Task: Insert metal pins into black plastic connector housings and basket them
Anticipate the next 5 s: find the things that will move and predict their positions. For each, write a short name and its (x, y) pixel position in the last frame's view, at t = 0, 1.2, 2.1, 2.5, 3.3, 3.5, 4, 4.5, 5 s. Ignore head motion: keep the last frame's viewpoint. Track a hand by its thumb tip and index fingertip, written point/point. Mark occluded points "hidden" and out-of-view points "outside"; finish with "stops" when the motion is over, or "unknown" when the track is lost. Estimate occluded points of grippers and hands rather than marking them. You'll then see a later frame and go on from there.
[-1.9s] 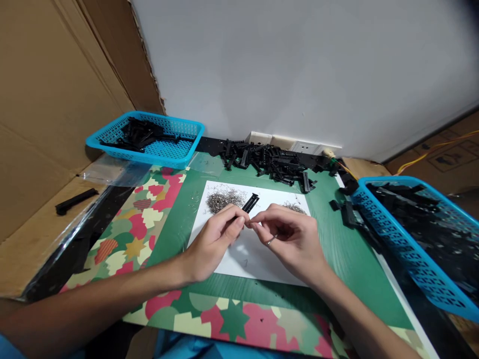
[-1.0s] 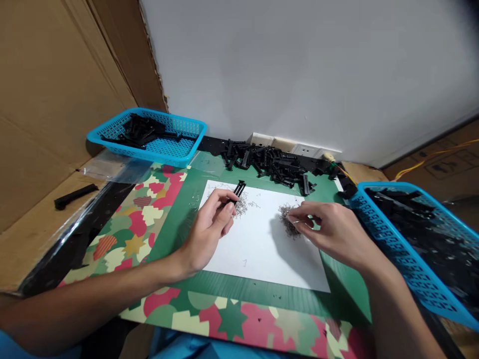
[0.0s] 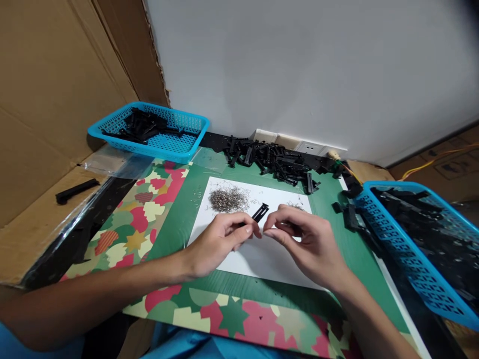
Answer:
black plastic connector housing: (258, 214) (254, 208) (253, 200) (256, 211) (259, 213) (259, 213) (258, 211) (260, 213) (261, 214)
thin metal rod tool: hidden (267, 242) (277, 240) (271, 252) (279, 257) (280, 258) (286, 260) (283, 260) (285, 263)
left hand: (257, 224)/(256, 237) (256, 218)/(248, 229) (248, 218)/(259, 220) (252, 233)/(249, 208) (256, 235)/(252, 208) (255, 235)/(253, 210) (253, 232)/(253, 217) (253, 236)/(253, 221) (254, 237)/(253, 222)

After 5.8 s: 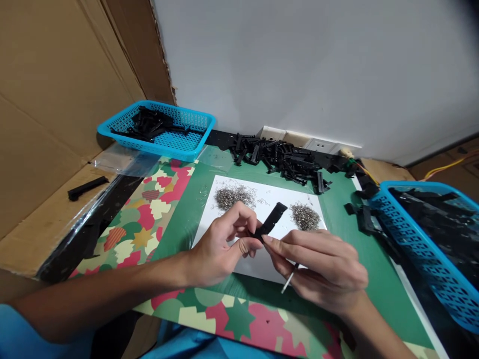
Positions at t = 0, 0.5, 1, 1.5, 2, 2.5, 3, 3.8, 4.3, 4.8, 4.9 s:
black plastic connector housing: (270, 221) (271, 221) (270, 221) (271, 222) (273, 224) (272, 225) (274, 231) (269, 235) (266, 227) stops
thin metal rod tool: (290, 278) (296, 265) (303, 273) (298, 267) (308, 281) (308, 282) (299, 283) (290, 254) (288, 249) (288, 247) (286, 244)
left hand: (262, 240)/(250, 233) (264, 243)/(254, 230) (266, 243)/(255, 231) (266, 242)/(252, 234) (265, 246)/(251, 236) (267, 250)/(252, 238) (266, 251)/(251, 244) (258, 222)/(258, 229) (264, 237)/(264, 222) (257, 231)/(266, 225) (258, 232)/(266, 227)
right hand: (277, 248)/(265, 246) (279, 243)/(271, 244) (278, 244)/(272, 246) (277, 246)/(273, 246) (277, 250)/(270, 251) (276, 249)/(269, 252) (270, 254)/(283, 276) (272, 240)/(269, 232) (278, 230)/(275, 232) (275, 231)/(267, 232) (273, 230)/(266, 233)

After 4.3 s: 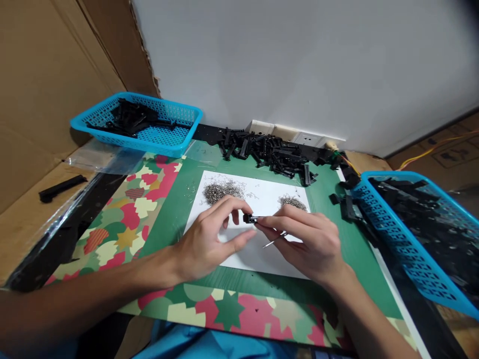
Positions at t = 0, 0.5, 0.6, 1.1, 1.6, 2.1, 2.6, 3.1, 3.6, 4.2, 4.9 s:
black plastic connector housing: (253, 219) (251, 221) (252, 220) (252, 218) (251, 222) (251, 206) (237, 181) (234, 177) (236, 181) (254, 198) (249, 195)
thin metal rod tool: (274, 240) (275, 238) (272, 235) (274, 226) (266, 219) (283, 209) (278, 206) (263, 193) (252, 195) (265, 212) (254, 211)
left hand: (251, 229)/(251, 215) (245, 225)/(253, 218) (246, 225)/(253, 219) (247, 223)/(251, 215) (246, 226)/(255, 223) (243, 214)/(247, 209) (228, 185)/(228, 176) (232, 191)/(228, 183) (233, 198)/(241, 193) (249, 215)/(251, 217) (245, 212)/(247, 214)
right hand: (265, 222)/(261, 224) (262, 223)/(255, 224) (260, 223)/(253, 225) (262, 215)/(258, 221) (257, 219)/(254, 223) (276, 210)/(275, 216) (278, 209)/(270, 208) (262, 195)/(260, 195) (260, 204)/(261, 207) (254, 213)/(254, 213) (250, 215)/(251, 213)

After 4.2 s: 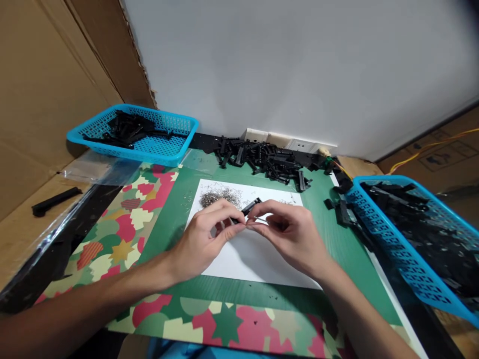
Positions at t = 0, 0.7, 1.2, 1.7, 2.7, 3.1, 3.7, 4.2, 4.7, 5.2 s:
black plastic connector housing: (249, 207) (244, 205) (247, 199) (248, 207) (248, 206) (248, 209) (248, 218) (245, 224) (246, 225) (243, 231)
thin metal rod tool: (260, 221) (249, 221) (268, 233) (262, 263) (262, 258) (261, 258) (259, 239) (271, 223) (247, 212) (249, 210)
left hand: (244, 224)/(247, 226) (240, 221)/(242, 224) (235, 216)/(243, 219) (236, 220)/(238, 207) (235, 221)/(235, 214) (236, 222)/(234, 216) (230, 212)/(235, 219) (239, 231)/(241, 226) (238, 232)/(239, 233) (237, 233)/(238, 235)
right hand: (250, 222)/(250, 222) (245, 225)/(246, 222) (259, 226)/(253, 227) (255, 228)/(248, 233) (249, 230)/(242, 230) (248, 234)/(240, 234) (256, 222)/(245, 223) (256, 222)/(249, 222) (253, 209)/(250, 213) (247, 214)/(247, 221)

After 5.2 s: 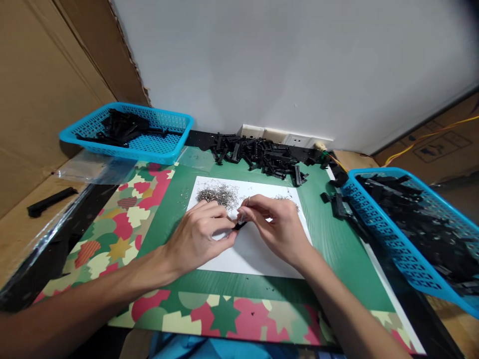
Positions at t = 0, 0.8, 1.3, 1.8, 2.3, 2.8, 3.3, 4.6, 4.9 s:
black plastic connector housing: (239, 225) (237, 222) (254, 220) (459, 216) hidden hidden hidden hidden hidden
black plastic connector housing: (338, 204) (338, 204) (338, 204) (338, 204) (338, 204) (341, 201) (307, 215) (224, 184) (224, 184)
right hand: (242, 208)/(242, 215) (244, 211)/(242, 223) (268, 220)/(262, 213) (470, 223)/(459, 224) (349, 217)/(350, 208) (351, 218)/(343, 213) (316, 231)/(310, 234) (243, 205)/(238, 205) (240, 207)/(237, 208)

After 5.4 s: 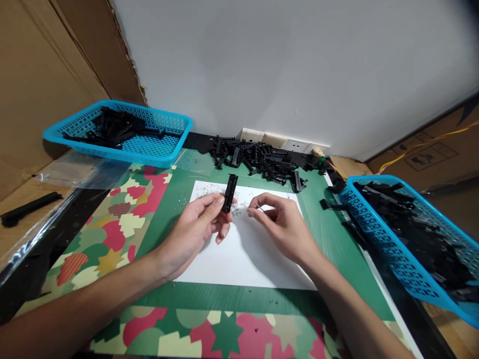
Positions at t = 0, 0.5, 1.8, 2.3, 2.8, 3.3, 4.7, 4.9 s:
black plastic connector housing: (230, 193) (227, 193) (229, 191) (219, 189) (216, 193) (231, 212) stops
left hand: (225, 196)/(229, 207) (224, 196)/(229, 204) (226, 195)/(228, 207) (229, 197)/(232, 206) (229, 202)/(229, 210) (243, 222)/(237, 230) stops
right hand: (250, 207)/(250, 213) (250, 214)/(247, 215) (241, 219)/(238, 221) (245, 217)/(241, 217) (244, 214)/(242, 216) (247, 219)/(241, 224) (248, 235)/(240, 236) (248, 234)/(238, 233)

